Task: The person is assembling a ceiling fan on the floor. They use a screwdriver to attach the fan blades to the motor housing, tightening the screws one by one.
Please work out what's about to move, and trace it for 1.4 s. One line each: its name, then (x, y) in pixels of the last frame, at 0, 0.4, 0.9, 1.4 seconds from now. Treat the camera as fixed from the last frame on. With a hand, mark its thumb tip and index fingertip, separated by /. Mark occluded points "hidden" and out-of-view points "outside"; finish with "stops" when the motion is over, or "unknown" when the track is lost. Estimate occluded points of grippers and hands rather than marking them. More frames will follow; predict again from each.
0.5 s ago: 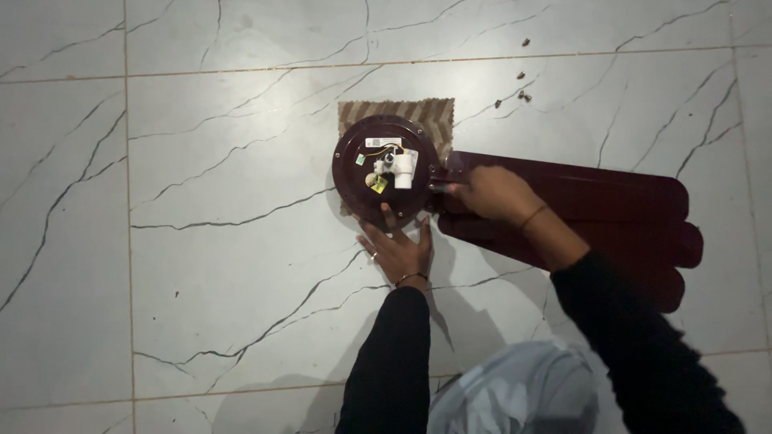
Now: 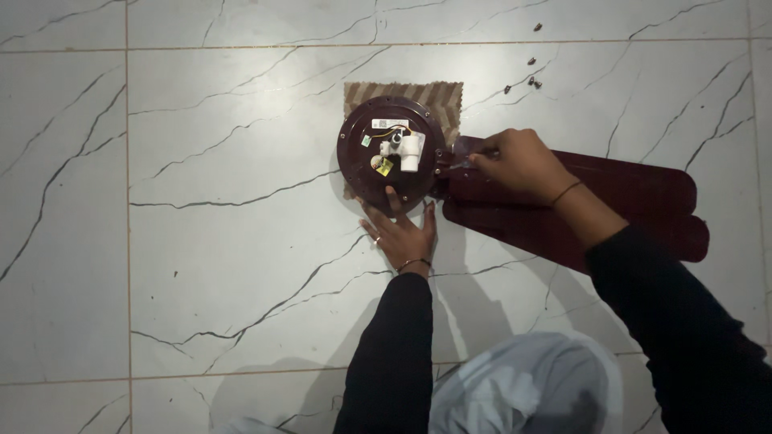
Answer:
right hand: (472, 159)/(481, 153) (466, 155)/(479, 161) (453, 181)/(446, 174) (452, 178)/(448, 164)

